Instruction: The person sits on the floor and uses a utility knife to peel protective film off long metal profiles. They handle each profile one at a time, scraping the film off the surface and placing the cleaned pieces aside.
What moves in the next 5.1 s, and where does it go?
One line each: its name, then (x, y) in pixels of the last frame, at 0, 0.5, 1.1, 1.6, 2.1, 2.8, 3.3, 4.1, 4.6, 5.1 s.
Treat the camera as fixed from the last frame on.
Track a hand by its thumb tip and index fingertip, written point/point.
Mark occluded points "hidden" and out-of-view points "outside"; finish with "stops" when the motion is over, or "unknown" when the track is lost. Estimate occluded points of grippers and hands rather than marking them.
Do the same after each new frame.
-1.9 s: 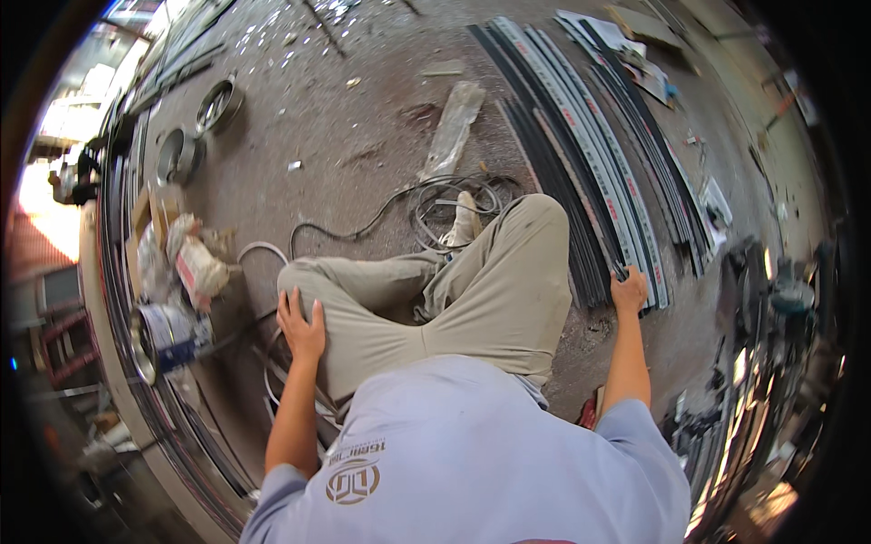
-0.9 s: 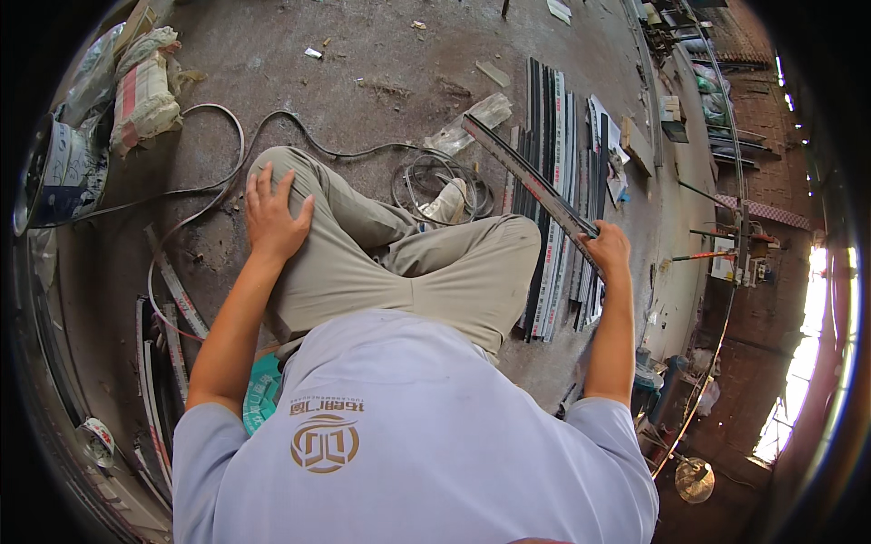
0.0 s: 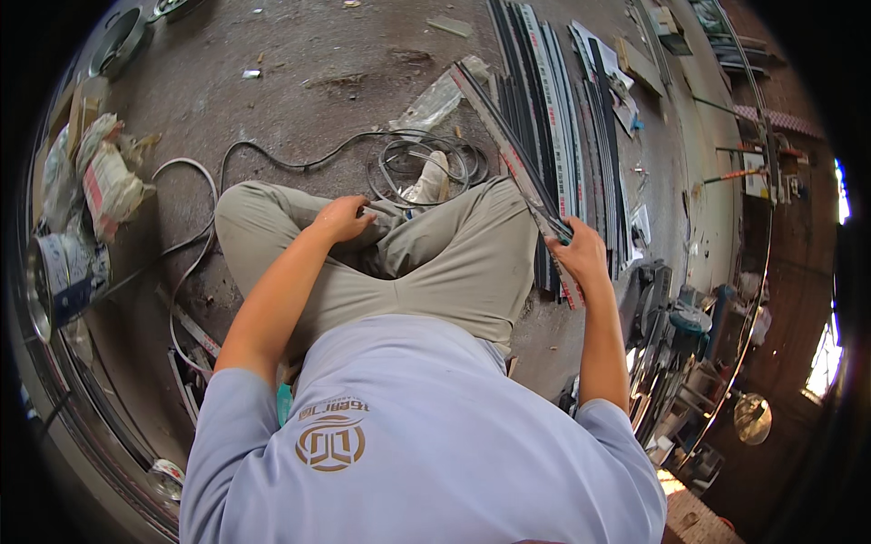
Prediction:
dark metal profile with printed film: (516, 165) (383, 180) (289, 220) (234, 207) (272, 264) (257, 264) (239, 271) stops
coiled gray sealing strip: (419, 158) (419, 158) (419, 158) (419, 158) (423, 158) (435, 145) (401, 157) (400, 154) (408, 152) (407, 150)
left hand: (374, 218)/(367, 206) (374, 208)/(369, 150) (265, 255)/(249, 232) (256, 231)/(222, 219) (273, 267)/(262, 251) (296, 261)/(285, 244) (302, 268)/(293, 256) stops
right hand: (552, 240)/(565, 222) (495, 269)/(499, 246) (542, 254)/(551, 246) (521, 254)/(529, 248) (433, 174)/(428, 168) (548, 71)/(543, 57) (418, 171)/(422, 166) (395, 220)/(390, 204) (394, 209)/(392, 202) (404, 212)/(400, 210)

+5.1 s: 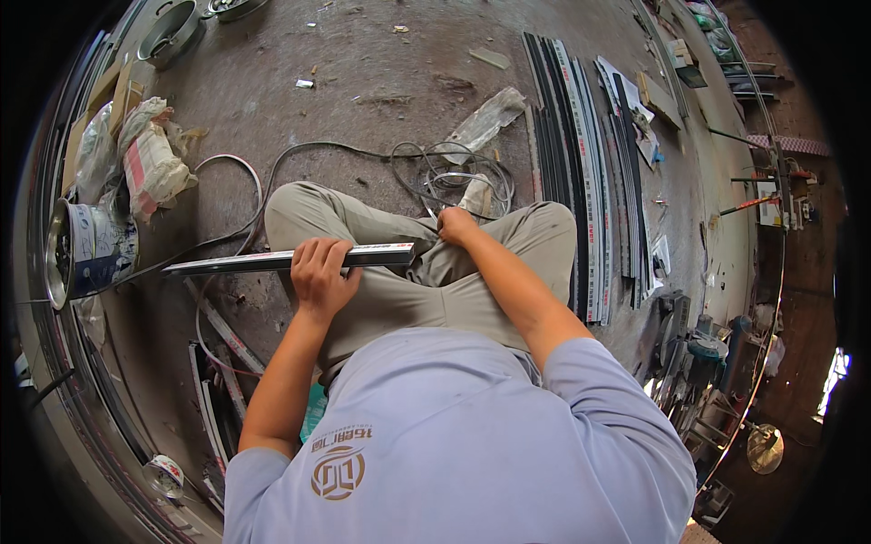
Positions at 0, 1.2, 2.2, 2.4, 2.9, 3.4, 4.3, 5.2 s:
dark metal profile with printed film: (288, 258) (278, 261) (297, 257) (295, 257) (295, 258) (294, 258) (260, 273) (255, 252)
coiled gray sealing strip: (449, 174) hidden (459, 192) (460, 190) (463, 191) (462, 190) (465, 196) (438, 191)
left hand: (354, 262)/(349, 249) (368, 254)/(361, 241) (352, 249)/(339, 234) (351, 250)/(338, 234) (351, 250)/(338, 234) (350, 247)/(338, 235) (347, 258)/(336, 253) (239, 280)/(230, 278)

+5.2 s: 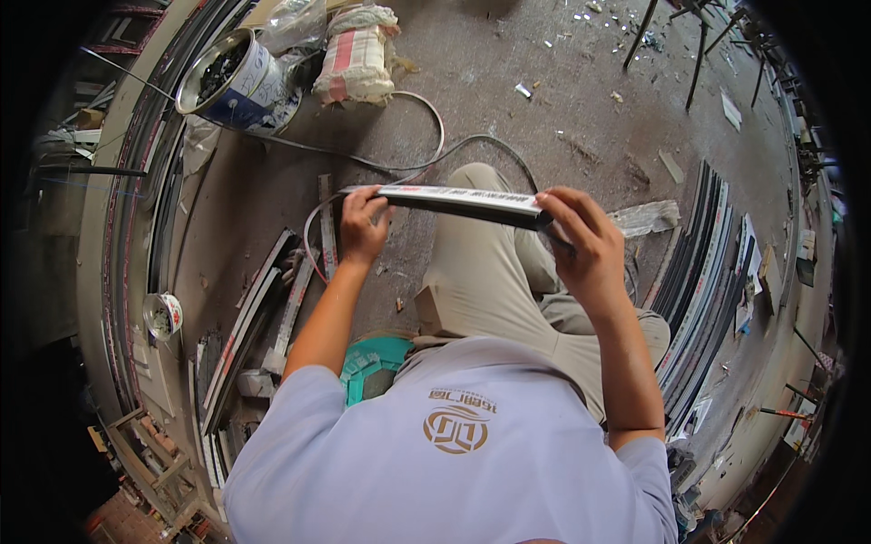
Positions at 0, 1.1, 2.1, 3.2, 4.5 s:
dark metal profile with printed film: (442, 200) (472, 207) (486, 241) (480, 239) (524, 207)
coiled gray sealing strip: (578, 248) (605, 258) (607, 276) (593, 273) (605, 258)
left hand: (390, 210)/(384, 203) (431, 215)/(428, 208) (474, 255)/(473, 251) (524, 259)/(532, 226) (510, 232)/(505, 201)
right hand: (552, 228)/(541, 198) (647, 248)/(647, 227) (645, 283)/(646, 267) (610, 302)/(641, 274) (558, 406)/(563, 404)

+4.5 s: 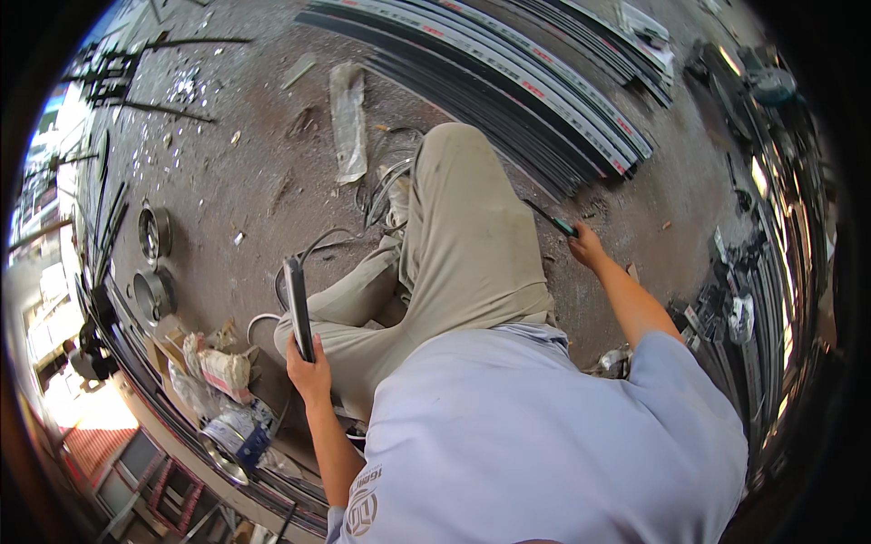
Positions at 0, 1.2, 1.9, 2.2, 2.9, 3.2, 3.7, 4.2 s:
dark metal profile with printed film: (299, 316) (292, 337) (293, 337) (294, 337) (287, 315) (299, 317) (306, 329) (321, 356)
coiled gray sealing strip: (381, 184) (381, 184) (381, 184) (381, 184) (381, 184) (381, 184) (381, 184) (400, 186)
green-handled cutting tool: (555, 222) (332, 276) (305, 280) (300, 287) (374, 266) (572, 162) hidden hidden
left hand: (316, 337)/(295, 331) (302, 339)/(285, 330) (304, 338)/(286, 328) (306, 338)/(288, 328) (299, 324)/(299, 320) (309, 325)/(300, 318) (318, 336)/(306, 330) (342, 344)/(327, 332)
right hand: (571, 238)/(572, 230) (339, 309)/(341, 269) (311, 305)/(309, 269) (311, 314)/(306, 280) (377, 294)/(378, 268) (556, 173)/(566, 175) (546, 166)/(553, 155) (429, 235)/(420, 234)

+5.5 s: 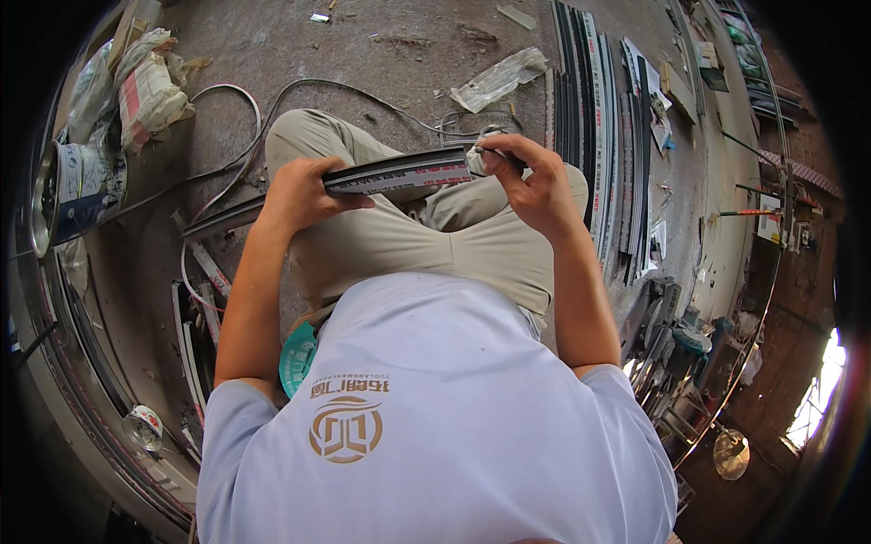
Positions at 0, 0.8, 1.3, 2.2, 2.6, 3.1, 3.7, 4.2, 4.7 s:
dark metal profile with printed film: (347, 182) (340, 182) (329, 188) (307, 195) (302, 195) (298, 195) stops
left hand: (364, 204)/(344, 178) (368, 206)/(342, 181) (375, 208)/(346, 184) (377, 212)/(344, 189) (379, 210)/(348, 181) stops
right hand: (485, 159)/(482, 145) (474, 161)/(468, 146) (504, 168)/(506, 161) (490, 170)/(485, 163) (485, 172)/(477, 163) (484, 166)/(485, 160) (503, 166)/(506, 159) (488, 167)/(492, 158) (499, 163)/(503, 157)

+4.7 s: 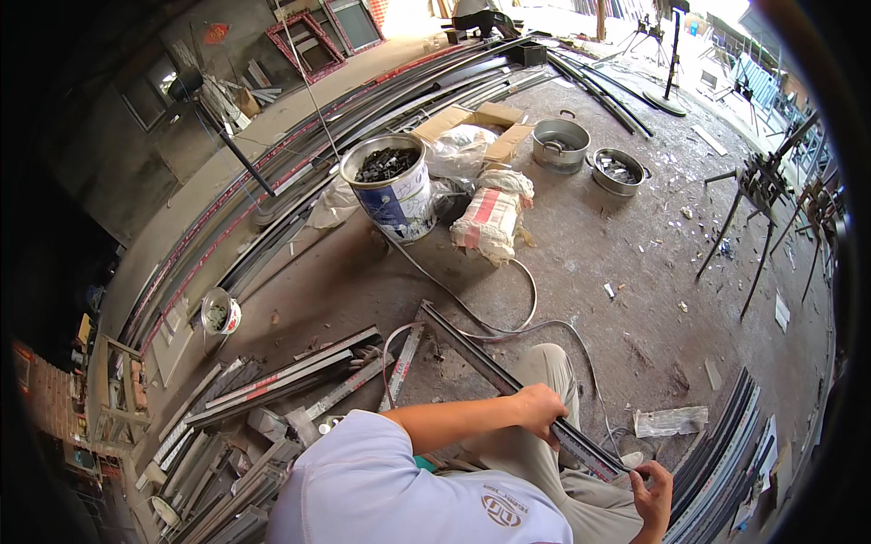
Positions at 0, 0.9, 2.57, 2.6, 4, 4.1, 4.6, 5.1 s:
dark metal profile with printed film: (517, 392) (511, 387) (536, 408) (536, 408) (534, 405) (533, 405) (510, 394) (501, 391)
coiled gray sealing strip: (630, 452) (611, 444) (628, 448) (628, 447) (650, 413) stops
left hand: (551, 448)/(550, 421) (554, 449)/(553, 422) (563, 440)/(547, 413) stops
right hand: (630, 474)/(635, 472) (612, 461)/(609, 450) (690, 432)/(688, 428) (687, 442)/(687, 435) (698, 444)/(706, 424) (672, 439)/(679, 419) (619, 442)/(613, 431) (599, 437)/(597, 426)

